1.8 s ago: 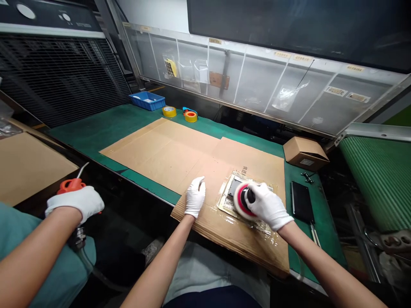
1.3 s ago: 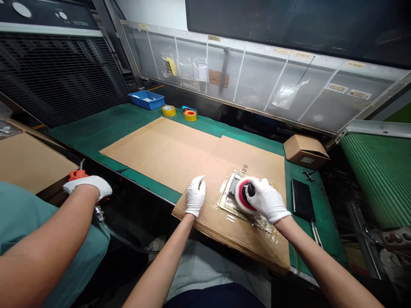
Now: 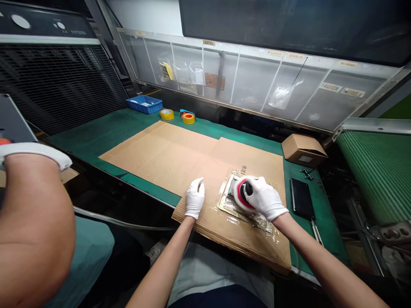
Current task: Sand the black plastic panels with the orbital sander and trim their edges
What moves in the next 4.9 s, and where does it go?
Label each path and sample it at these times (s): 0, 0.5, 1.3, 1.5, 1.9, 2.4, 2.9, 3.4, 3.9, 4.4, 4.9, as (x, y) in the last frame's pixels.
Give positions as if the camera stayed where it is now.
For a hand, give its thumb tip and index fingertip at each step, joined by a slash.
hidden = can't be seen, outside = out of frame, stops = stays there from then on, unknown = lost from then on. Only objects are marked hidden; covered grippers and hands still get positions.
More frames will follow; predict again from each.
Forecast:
orbital sander with red pad: (245, 192) (249, 208) (266, 201) (254, 205) (244, 191) (244, 196) (249, 190) (245, 192) (243, 181) (266, 196) (265, 188)
right hand: (246, 194)/(245, 187) (254, 202)/(252, 193) (264, 203)/(264, 194) (257, 201)/(255, 193) (245, 190)/(244, 185) (246, 191)/(246, 185) (248, 190)/(249, 185) (245, 185)/(247, 182) (243, 176)/(244, 172) (266, 190)/(268, 186) (264, 184)/(266, 181)

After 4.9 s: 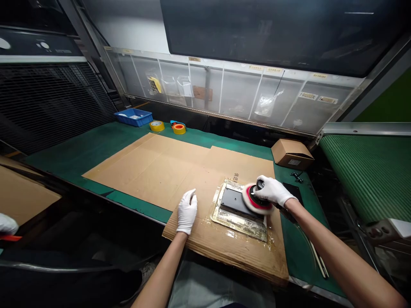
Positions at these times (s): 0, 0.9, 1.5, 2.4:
orbital sander with red pad: (257, 195) (237, 188) (231, 187) (237, 188)
right hand: (256, 191)/(258, 187) (236, 185)/(236, 179) (231, 184)/(230, 177) (236, 185)/(235, 177)

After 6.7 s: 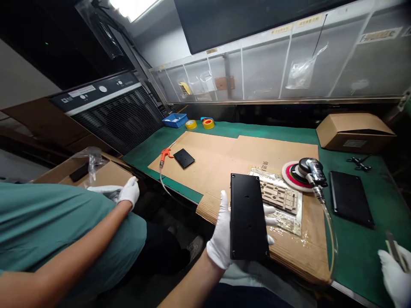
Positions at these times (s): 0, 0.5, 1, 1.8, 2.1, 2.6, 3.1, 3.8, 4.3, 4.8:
black plastic panel: (248, 216) (272, 223) (262, 226) (249, 240) (242, 254) (241, 253) (242, 232) (286, 276) (281, 277) (279, 274)
metal trimming knife: hidden (322, 238) (320, 244) (316, 255) (296, 252) (289, 244) (306, 244) outside (327, 302) (322, 305)
left hand: (224, 192)/(270, 210) (271, 214)/(275, 210) (256, 211)/(279, 225) (257, 245)/(243, 243) (248, 248)/(232, 253) (242, 246)/(236, 254) (260, 227)/(253, 218) (290, 257)/(295, 258) (286, 258)/(292, 258) (286, 258)/(287, 257)

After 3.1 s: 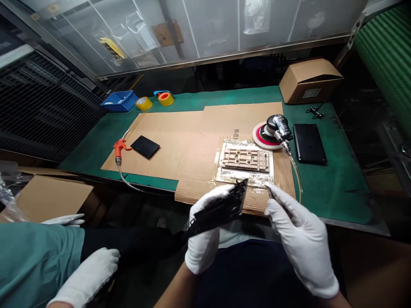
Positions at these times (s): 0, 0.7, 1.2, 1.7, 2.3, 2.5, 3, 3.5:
black plastic panel: (217, 211) (260, 237) (254, 242) (253, 240) (251, 239) (251, 240) (233, 194) (244, 157)
metal trimming knife: (278, 201) (319, 243) (306, 241) (301, 245) (300, 250) (299, 252) (325, 175) hidden
left hand: (234, 201)/(227, 193) (266, 218)/(270, 216) (263, 220)/(267, 219) (263, 221)/(263, 219) (261, 220)/(257, 220) (260, 221)/(256, 221) (238, 197)/(235, 178) (249, 156)/(256, 148)
right hand: (268, 207)/(269, 186) (300, 249)/(297, 225) (289, 246)/(285, 222) (288, 251)/(281, 225) (287, 256)/(280, 230) (288, 262)/(281, 234) (322, 179)/(327, 170) (263, 125)/(272, 115)

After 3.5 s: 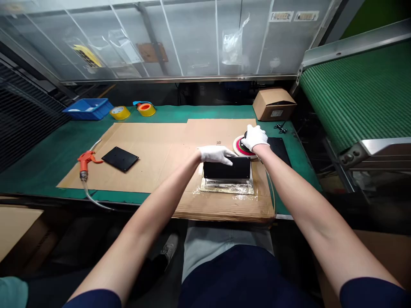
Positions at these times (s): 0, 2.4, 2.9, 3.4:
orbital sander with red pad: (245, 144) hidden (211, 185) (209, 166)
black plastic panel: (227, 168) (237, 169) stops

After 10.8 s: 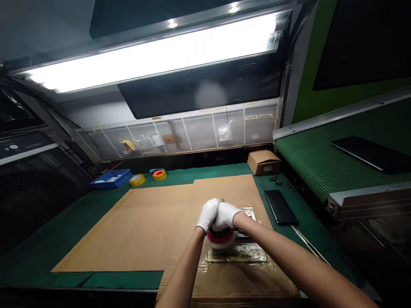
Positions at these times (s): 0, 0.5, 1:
orbital sander with red pad: (221, 234) (231, 232) (240, 230)

